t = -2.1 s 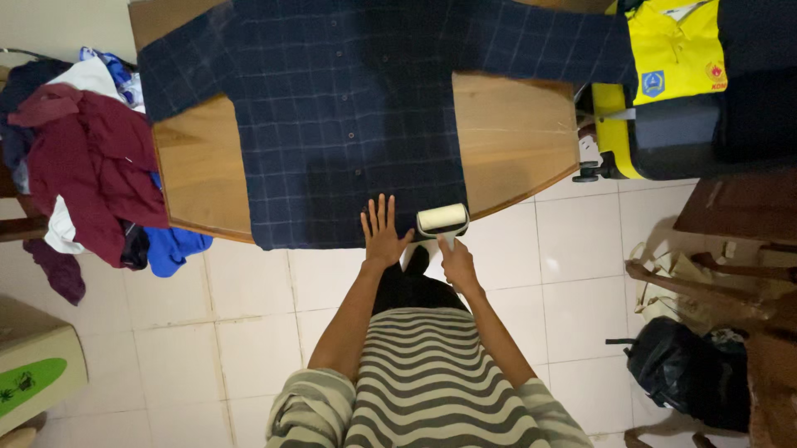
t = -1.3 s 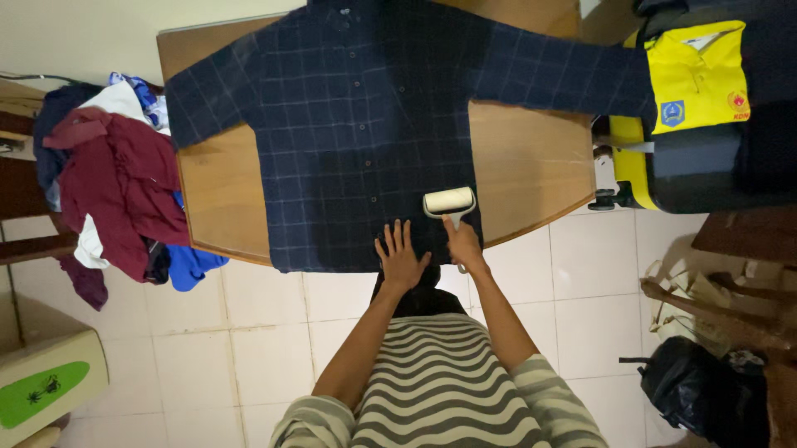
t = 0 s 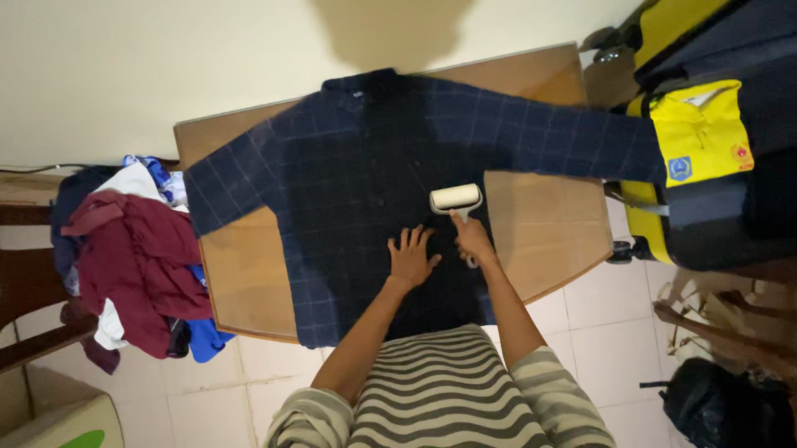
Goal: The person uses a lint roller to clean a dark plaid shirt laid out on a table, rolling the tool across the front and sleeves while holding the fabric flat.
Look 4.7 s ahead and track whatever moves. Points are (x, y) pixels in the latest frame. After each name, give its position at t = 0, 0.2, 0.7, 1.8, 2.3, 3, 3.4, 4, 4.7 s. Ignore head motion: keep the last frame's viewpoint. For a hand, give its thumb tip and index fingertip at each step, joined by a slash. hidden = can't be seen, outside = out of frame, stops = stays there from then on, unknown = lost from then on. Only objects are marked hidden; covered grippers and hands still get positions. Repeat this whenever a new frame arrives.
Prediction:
white lint roller: (457, 203) (457, 195) (449, 162) (438, 107) (435, 87) (467, 162) (482, 236) (496, 269) (424, 329)
left hand: (439, 258)/(431, 231) (427, 242)/(432, 227) (424, 233)/(418, 187) (428, 227)/(418, 183) (427, 227)/(419, 183) (419, 221)/(417, 187) (377, 261)/(373, 241) (368, 304)/(353, 283) (398, 316)/(358, 276)
right hand: (452, 211)/(455, 230) (452, 202)/(455, 224) (446, 171)/(448, 193) (433, 116)/(438, 144) (428, 97)/(434, 130) (471, 177)/(470, 206) (479, 255)/(475, 268) (497, 283)/(490, 288) (427, 347)/(431, 346)

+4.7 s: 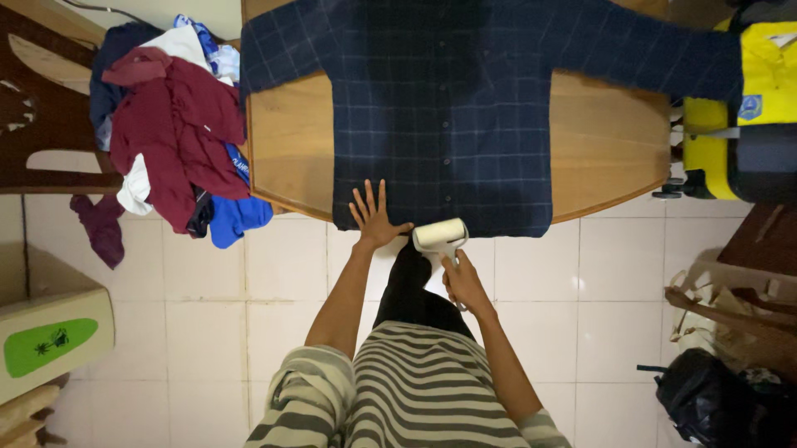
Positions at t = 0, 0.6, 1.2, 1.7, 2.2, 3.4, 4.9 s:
white lint roller: (441, 239) (438, 241) (432, 240) (430, 230) (426, 214) (424, 217) (424, 207)
left hand: (414, 229)/(379, 180) (406, 230)/(390, 179) (405, 229)/(380, 191) (403, 232)/(379, 190) (402, 227)/(379, 187) (398, 232)/(380, 181) (396, 238)/(373, 181)
right hand: (442, 256)/(445, 259) (437, 256)/(441, 265) (431, 257)/(439, 259) (424, 241)/(435, 246) (422, 220)/(425, 232) (420, 225)/(420, 238) (420, 217)/(423, 234)

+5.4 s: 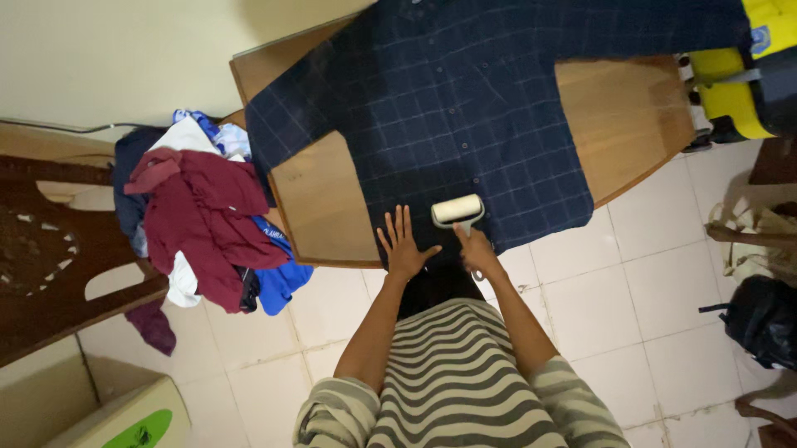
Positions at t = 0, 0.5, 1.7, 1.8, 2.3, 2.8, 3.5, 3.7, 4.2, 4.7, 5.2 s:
white lint roller: (458, 214) (447, 186) (430, 143) (429, 139) (422, 118) (412, 78) (402, 25) (399, 12) outside outside (430, 120)
left hand: (443, 250)/(403, 208) (441, 249)/(403, 200) (413, 168)/(393, 138) (413, 164)/(391, 132) (410, 142)/(387, 110) (405, 114)/(381, 86) (411, 101)/(376, 68) (414, 104)/(377, 68) (409, 100)/(375, 64) (389, 132)/(380, 92) (397, 195)/(380, 162)
right hand: (455, 224)/(460, 238) (443, 197)/(447, 213) (425, 154)/(430, 172) (423, 150)/(429, 170) (417, 129)/(423, 153) (408, 89)/(415, 119) (396, 35)/(401, 67) (393, 23)/(398, 56) outside/(390, 30) outside/(413, 4) (434, 134)/(439, 152)

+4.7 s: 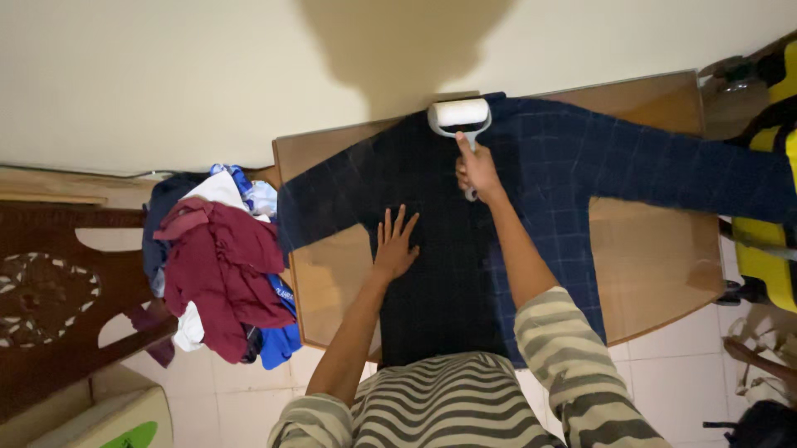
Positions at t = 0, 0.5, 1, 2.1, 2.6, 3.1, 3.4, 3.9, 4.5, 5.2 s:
white lint roller: (461, 121) (460, 244) (480, 295) (468, 361) (466, 351) (460, 345) (458, 333) (456, 314) (458, 340) (459, 341)
left hand: (419, 249)/(417, 213) (416, 310)/(405, 276) (412, 331)/(398, 304) (434, 341)/(405, 307) (433, 350)/(407, 309) (433, 342)/(408, 307) stops
right hand: (459, 134)/(461, 153) (461, 259)/(463, 275) (476, 312)/(473, 325) (464, 373)/(471, 385) (461, 362)/(475, 365) (453, 357)/(463, 368) (452, 345)/(461, 354) (450, 325)/(456, 340) (453, 354)/(457, 365) (453, 355)/(460, 366)

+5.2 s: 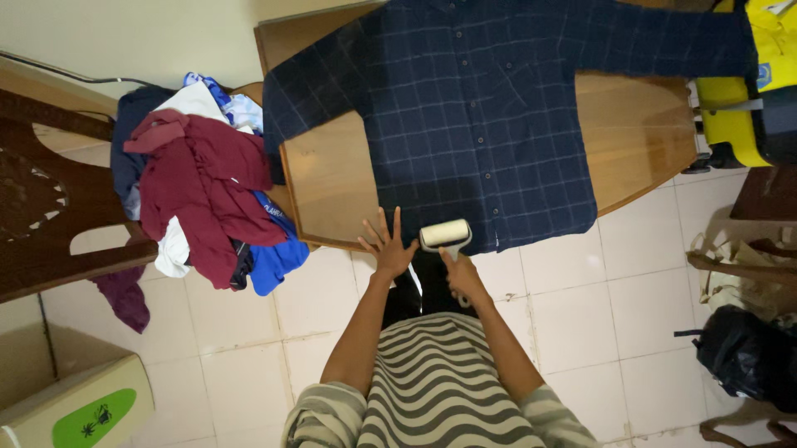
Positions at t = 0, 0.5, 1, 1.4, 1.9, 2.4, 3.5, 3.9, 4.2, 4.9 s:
white lint roller: (446, 238) (438, 205) (444, 245) (452, 266) (445, 233) (439, 201) (436, 190) (433, 163) (429, 140) (436, 186)
left hand: (420, 242)/(396, 209) (420, 243)/(396, 210) (417, 246)/(396, 211) (415, 246)/(394, 210) (415, 244)/(394, 209) (414, 239)/(394, 206) (423, 241)/(395, 193) stops
right hand: (440, 250)/(447, 264) (432, 216)/(436, 234) (440, 257)/(447, 277) (449, 277)/(459, 302) (438, 245)/(448, 258) (432, 211)/(436, 233) (429, 200)/(436, 227) (425, 173)/(429, 199) (421, 148)/(426, 179) (428, 198)/(437, 225)

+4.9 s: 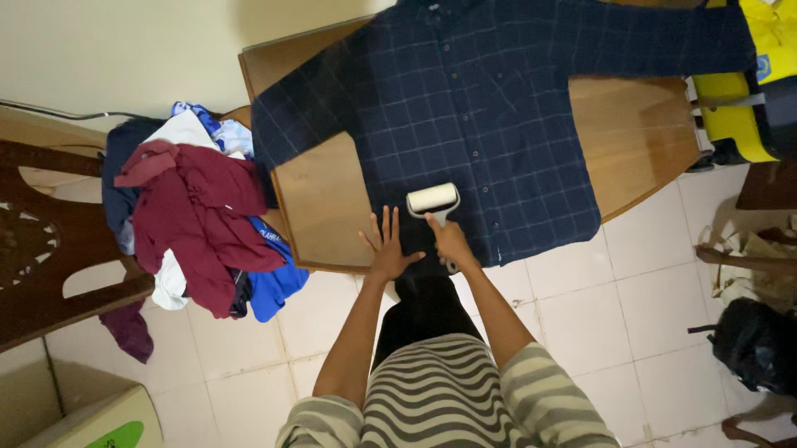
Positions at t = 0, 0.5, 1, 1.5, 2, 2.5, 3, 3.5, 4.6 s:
white lint roller: (433, 202) (432, 197) (419, 173) (410, 150) (404, 114) (394, 66) (386, 19) (388, 6) (427, 203)
left hand: (426, 257)/(394, 210) (423, 251)/(391, 204) (418, 254)/(389, 205) (389, 193)/(386, 178) (377, 152)/(364, 126) (377, 152)/(365, 125) (378, 149)/(367, 124) (377, 150)/(365, 124) (406, 237)/(380, 206)
right hand: (426, 214)/(437, 240) (425, 210)/(434, 236) (411, 185)/(420, 209) (402, 163)/(411, 187) (397, 127)/(402, 154) (386, 78)/(393, 106) (379, 33)/(389, 70) (385, 15)/(394, 41) (424, 222)/(430, 227)

